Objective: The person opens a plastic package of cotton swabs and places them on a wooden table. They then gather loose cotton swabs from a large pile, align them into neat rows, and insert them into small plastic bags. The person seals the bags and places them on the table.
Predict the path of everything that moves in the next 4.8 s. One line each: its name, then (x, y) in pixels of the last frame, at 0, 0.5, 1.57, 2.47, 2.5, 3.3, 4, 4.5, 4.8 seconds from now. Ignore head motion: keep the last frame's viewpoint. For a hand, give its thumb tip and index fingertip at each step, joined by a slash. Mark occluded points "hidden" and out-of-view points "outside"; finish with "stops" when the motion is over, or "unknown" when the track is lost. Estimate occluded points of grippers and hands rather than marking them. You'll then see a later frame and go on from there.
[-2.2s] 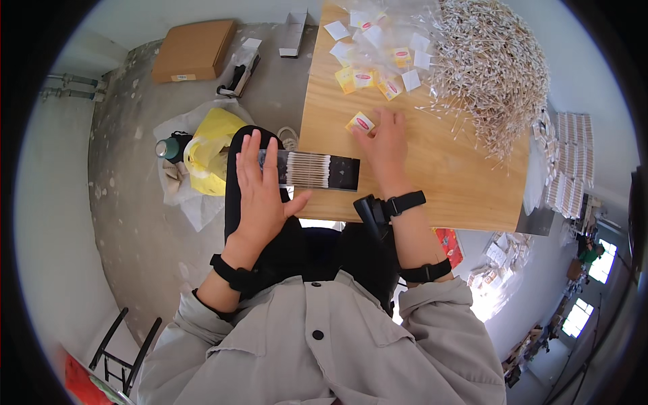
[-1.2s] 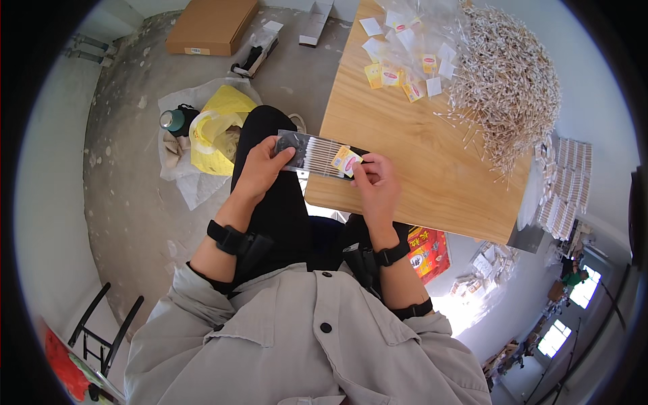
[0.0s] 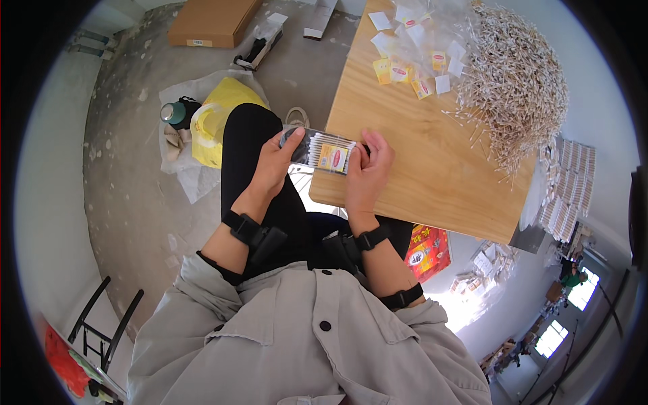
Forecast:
bunch of about a dozen cotton swabs: hidden hidden hidden (439, 129) (438, 135) (432, 162) (431, 167) (426, 159) (437, 167)
left hand: (299, 129)/(308, 135) (305, 130)/(307, 136) (248, 130)/(248, 124) (405, 206)/(430, 174) (405, 207)/(429, 174) (410, 165)/(429, 136) (415, 208)/(424, 160) (414, 208)/(433, 174) (423, 191)/(447, 153)
right hand: (356, 148)/(372, 132) (354, 146)/(362, 130) (413, 136)/(429, 125) (443, 146)/(449, 136) (447, 149)/(453, 139) (438, 188)/(444, 180) (444, 176)/(454, 168) (436, 167)/(439, 163) (454, 180)/(462, 175)

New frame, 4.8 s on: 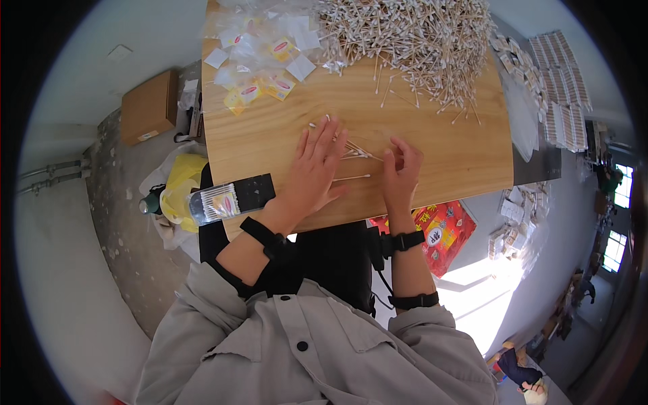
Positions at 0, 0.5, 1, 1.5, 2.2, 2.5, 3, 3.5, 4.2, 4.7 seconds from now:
bunch of about a dozen cotton swabs: (346, 152) (338, 149) (335, 144) (337, 151) (338, 155) (336, 157) (330, 157) (324, 158) (327, 157) (296, 175)
left hand: (347, 183)/(346, 132) (334, 187)/(315, 128) (343, 177)/(311, 116) (343, 190)/(327, 132) unknown
right hand: (382, 153)/(390, 141) (386, 159)/(388, 155) (358, 118)/(355, 114) (383, 128)/(378, 117) (350, 167)/(351, 161) (358, 164)/(361, 155) (356, 146)/(354, 128) (363, 145)/(368, 131) (354, 146)/(363, 130) (323, 146)/(324, 132)

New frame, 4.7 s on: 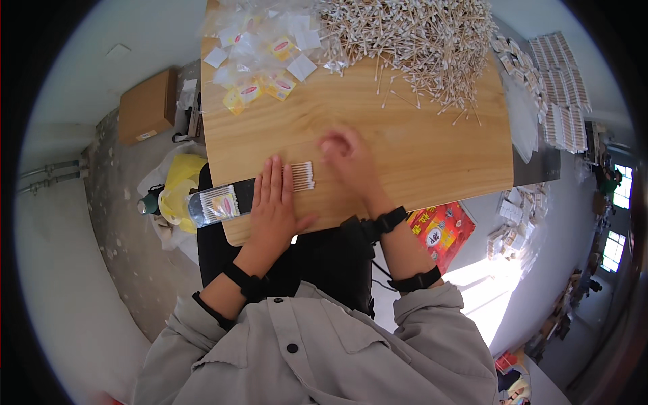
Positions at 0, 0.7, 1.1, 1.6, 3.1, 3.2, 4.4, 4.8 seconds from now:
bunch of about a dozen cotton swabs: (297, 176) (298, 177) (298, 176) hidden (296, 174) (297, 175) hidden (282, 186)
single cotton swab: hidden hidden hidden hidden hidden hidden (287, 163) (312, 134)
right hand: (324, 146)/(325, 133) (403, 112)/(408, 109) (315, 160)/(318, 155) (329, 121)/(333, 112) (338, 151)/(326, 134) (336, 152)/(324, 135) (306, 146)/(311, 139) (318, 147)/(324, 129)

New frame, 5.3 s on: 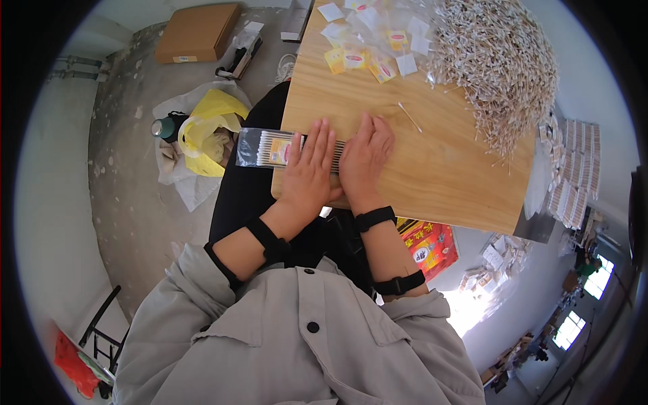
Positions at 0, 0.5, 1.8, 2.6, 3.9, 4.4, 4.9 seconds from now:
bunch of about a dozen cotton swabs: (334, 157) (332, 157) (322, 154) (321, 154) (307, 152) (310, 153) (298, 154)
left hand: (343, 189)/(330, 134) (343, 199)/(333, 143) (261, 128)/(268, 135) (309, 167)/(320, 129) (260, 124)/(263, 136) (257, 123)/(260, 136) (260, 128)/(266, 136)
right hand: (355, 137)/(367, 112) (356, 134)/(362, 111) (350, 130)/(354, 110) (351, 134)/(354, 110) (330, 127)/(336, 107) (347, 140)/(353, 119) (320, 140)/(328, 122)

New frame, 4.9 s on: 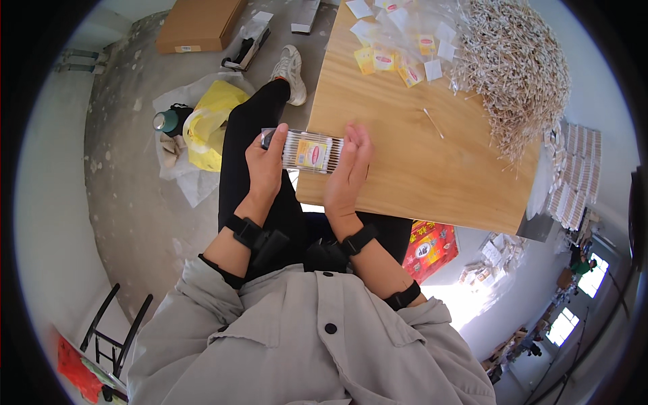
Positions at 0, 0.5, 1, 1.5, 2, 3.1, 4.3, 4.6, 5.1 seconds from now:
bunch of about a dozen cotton swabs: (324, 155) (309, 153) (301, 152) (315, 152) stops
left hand: (282, 126)/(287, 134) (282, 128)/(287, 140) (256, 129)/(258, 129) (404, 174)/(413, 132) (398, 176)/(403, 134) unknown
right hand: (350, 143)/(356, 124) (336, 141)/(341, 122) (373, 136)/(392, 120) (436, 111)/(447, 107) (472, 69)/(477, 80) (475, 82)/(471, 86) (435, 143)/(450, 131) (464, 123)/(476, 115) (461, 114)/(465, 117)

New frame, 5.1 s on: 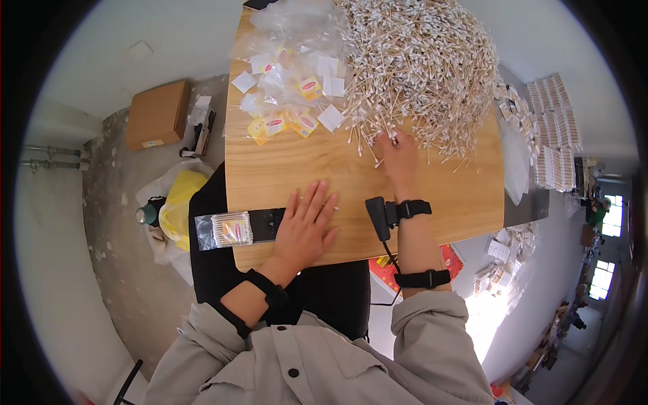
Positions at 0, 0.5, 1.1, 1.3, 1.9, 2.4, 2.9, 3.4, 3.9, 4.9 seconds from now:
small bunch of cotton swabs: hidden hidden hidden hidden hidden (365, 139) (332, 165) (319, 184) (325, 184) (334, 190)
right hand: (380, 135)/(389, 135) (389, 148)/(396, 132) (354, 126)/(354, 111) (336, 130)/(340, 117) (347, 75)/(349, 71) (375, 131)/(380, 120) (348, 179)/(347, 171) (331, 168)/(323, 158) (342, 173)/(339, 167) (396, 165)/(403, 157)

